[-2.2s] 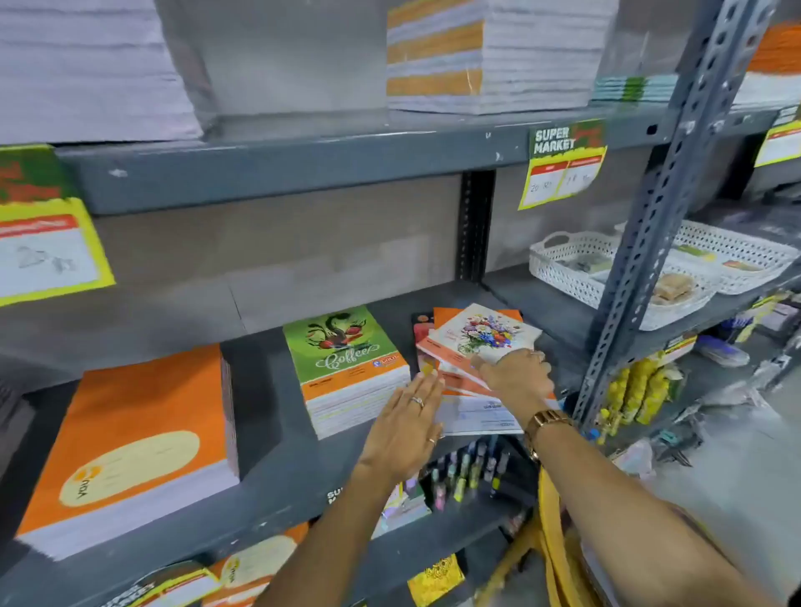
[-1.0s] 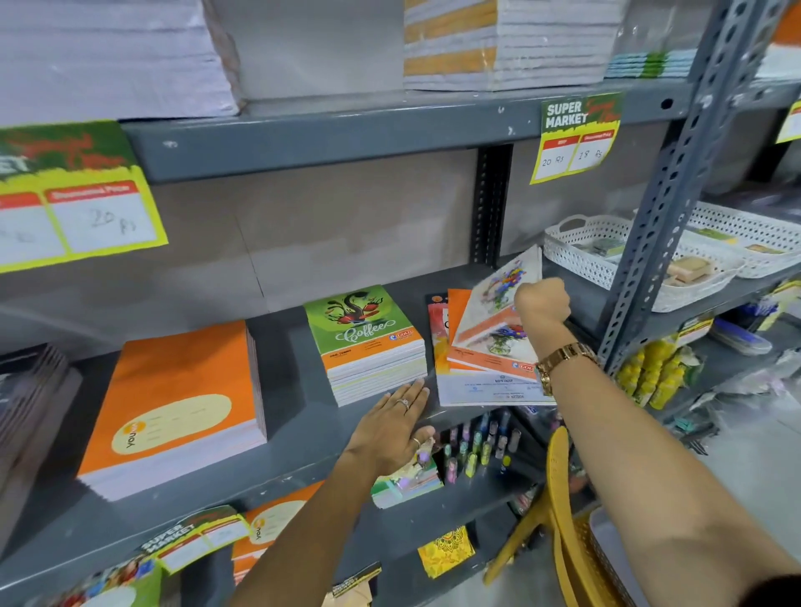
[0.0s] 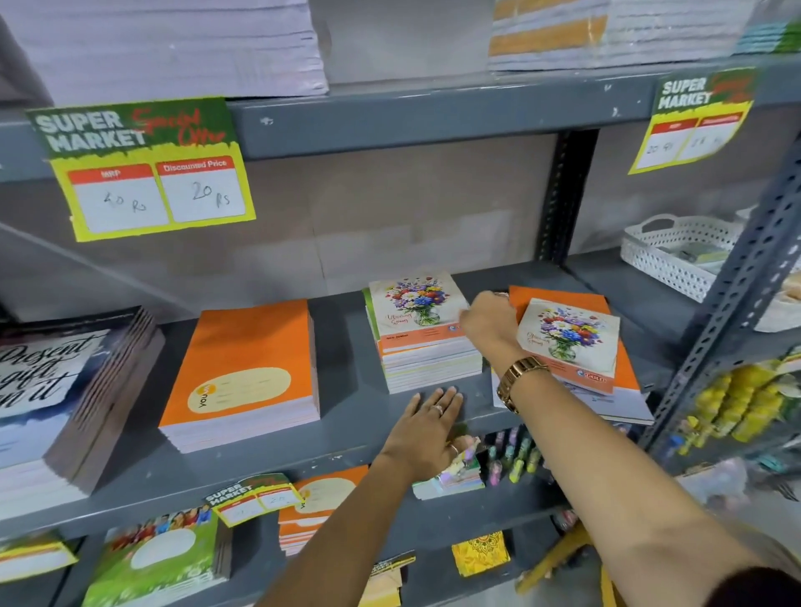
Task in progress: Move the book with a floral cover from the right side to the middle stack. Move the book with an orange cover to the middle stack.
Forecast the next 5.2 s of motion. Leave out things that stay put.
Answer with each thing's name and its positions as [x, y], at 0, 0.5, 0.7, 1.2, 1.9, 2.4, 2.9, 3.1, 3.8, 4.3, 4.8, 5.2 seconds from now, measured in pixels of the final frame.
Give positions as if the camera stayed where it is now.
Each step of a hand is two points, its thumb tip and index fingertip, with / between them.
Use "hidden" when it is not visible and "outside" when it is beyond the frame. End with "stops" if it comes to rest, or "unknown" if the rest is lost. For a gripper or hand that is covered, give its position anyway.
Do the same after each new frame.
floral cover notebook: [568, 340] [572, 333] [576, 334] [569, 314] [424, 287] [422, 308] stops
orange cover notebook: [586, 310] [586, 310] [586, 310] [586, 310] [586, 310] [586, 310] [586, 310] [586, 310] [595, 306] [553, 266] [321, 298] [221, 346]
left hand: [471, 435]/[460, 389] [521, 411]/[512, 369] [521, 416]/[515, 372] [507, 418]/[502, 373] [456, 439]/[449, 386] [456, 441]/[452, 387] [513, 414]/[501, 371] [541, 401]/[524, 359] [544, 360]/[516, 342] [490, 309]/[491, 307] [282, 332]/[274, 328] [173, 385]/[177, 380]
right hand: [468, 309]/[479, 308] [549, 348]/[606, 354] [546, 349]/[607, 361] [592, 324]/[619, 322] [468, 294]/[462, 289] [477, 294]/[505, 290] [568, 360]/[637, 351] [563, 366]/[630, 376] [641, 337]/[641, 328] [611, 296]/[618, 297] [393, 313]/[392, 306] [291, 357]/[295, 359]

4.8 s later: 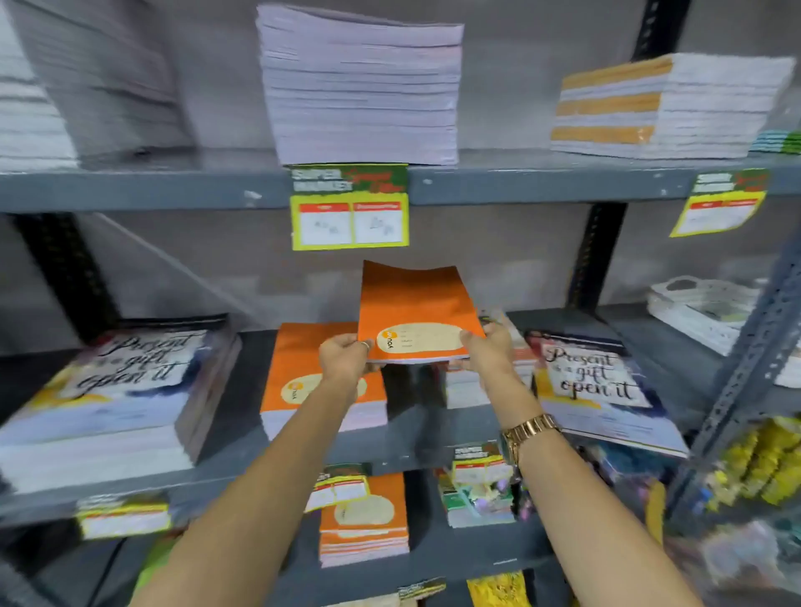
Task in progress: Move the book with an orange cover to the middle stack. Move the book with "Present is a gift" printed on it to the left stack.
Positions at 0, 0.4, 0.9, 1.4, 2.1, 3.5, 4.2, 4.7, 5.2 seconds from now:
orange cover notebook: [417, 313] [325, 346] [320, 358] stops
"Present is a gift" notebook: [597, 388] [597, 388] [597, 388] [597, 388] [591, 382] [564, 321] [260, 323] [127, 347] [109, 368]
left hand: [372, 341]/[364, 337] [277, 377]/[277, 374] [269, 384]/[271, 387] [320, 353]/[318, 353] [536, 384]/[534, 396] [508, 355]/[516, 343] [185, 374]/[190, 361] [22, 391]/[39, 378] outside/[29, 401]
right hand: [461, 334]/[461, 328] [370, 365]/[375, 366] [357, 376]/[367, 381] [430, 362]/[426, 349] [625, 396]/[632, 396] [618, 342]/[642, 343] [321, 331]/[336, 331] [192, 371]/[198, 368] [163, 400]/[168, 390]

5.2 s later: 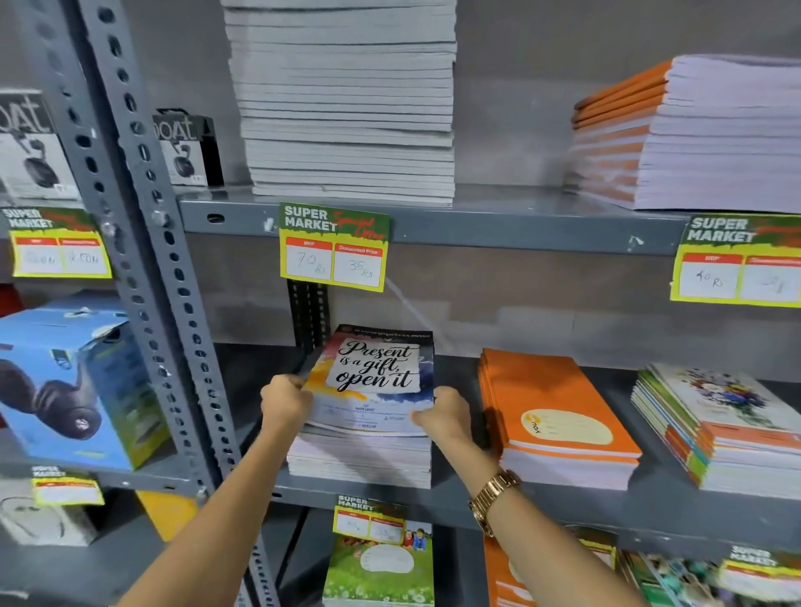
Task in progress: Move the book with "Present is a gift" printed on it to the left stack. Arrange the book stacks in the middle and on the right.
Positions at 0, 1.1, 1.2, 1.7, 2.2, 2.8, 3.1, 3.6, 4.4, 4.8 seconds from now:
left hand: [295, 396]/[315, 395] [332, 430]/[324, 398] [331, 429]/[324, 399] [329, 429]/[324, 400] [331, 427]/[323, 403] [343, 434]/[321, 417] [394, 450]/[366, 422] [521, 436]/[498, 427] [541, 451]/[537, 414] [543, 452]/[533, 420]
right hand: [415, 416]/[420, 408] [394, 444]/[392, 400] [381, 444]/[392, 400] [391, 477]/[398, 438] [390, 461]/[397, 435] [384, 443]/[395, 404] [470, 432]/[466, 424] [588, 442]/[585, 445] [595, 452]/[593, 417] [598, 457]/[590, 419]

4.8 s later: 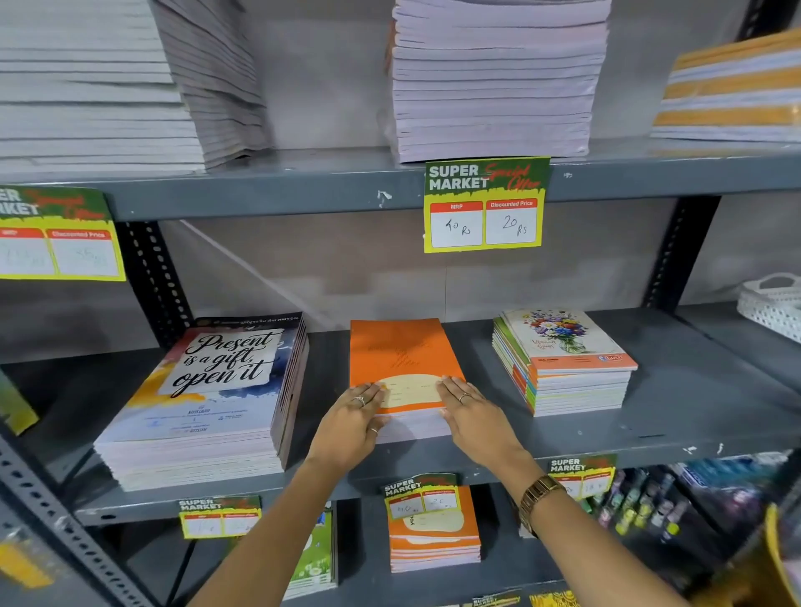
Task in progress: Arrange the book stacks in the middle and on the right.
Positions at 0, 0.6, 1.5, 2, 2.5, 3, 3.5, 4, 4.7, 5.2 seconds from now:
floral cover notebook: [568, 339] [568, 339] [568, 339] [568, 339] [554, 338] [552, 340] stops
left hand: [388, 413]/[384, 383] [387, 410]/[384, 378] [414, 402]/[397, 358] [521, 371]/[509, 335] [565, 368]/[538, 341] [559, 369]/[534, 342] [553, 377]/[535, 346] stops
right hand: [440, 407]/[436, 373] [440, 406]/[436, 374] [501, 394]/[489, 349] [591, 374]/[581, 343] [617, 353]/[614, 348] [614, 344]/[599, 350] [608, 344]/[592, 350] [612, 346]/[599, 347] [617, 345]/[601, 352] [609, 350]/[599, 345]

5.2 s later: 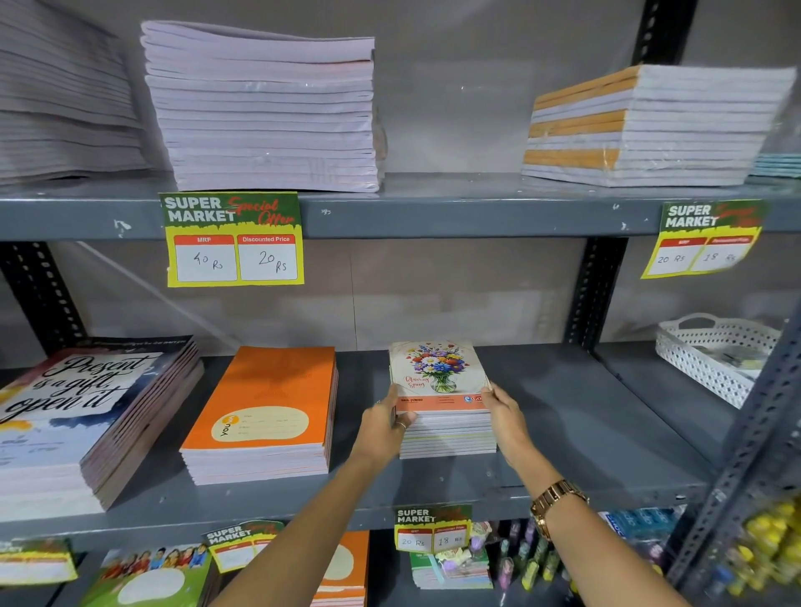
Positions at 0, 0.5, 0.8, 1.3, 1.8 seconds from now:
right hand: [482, 390]/[481, 384] [485, 418]/[477, 390] [485, 414]/[478, 392] [485, 411]/[485, 387] [475, 418]/[470, 404]

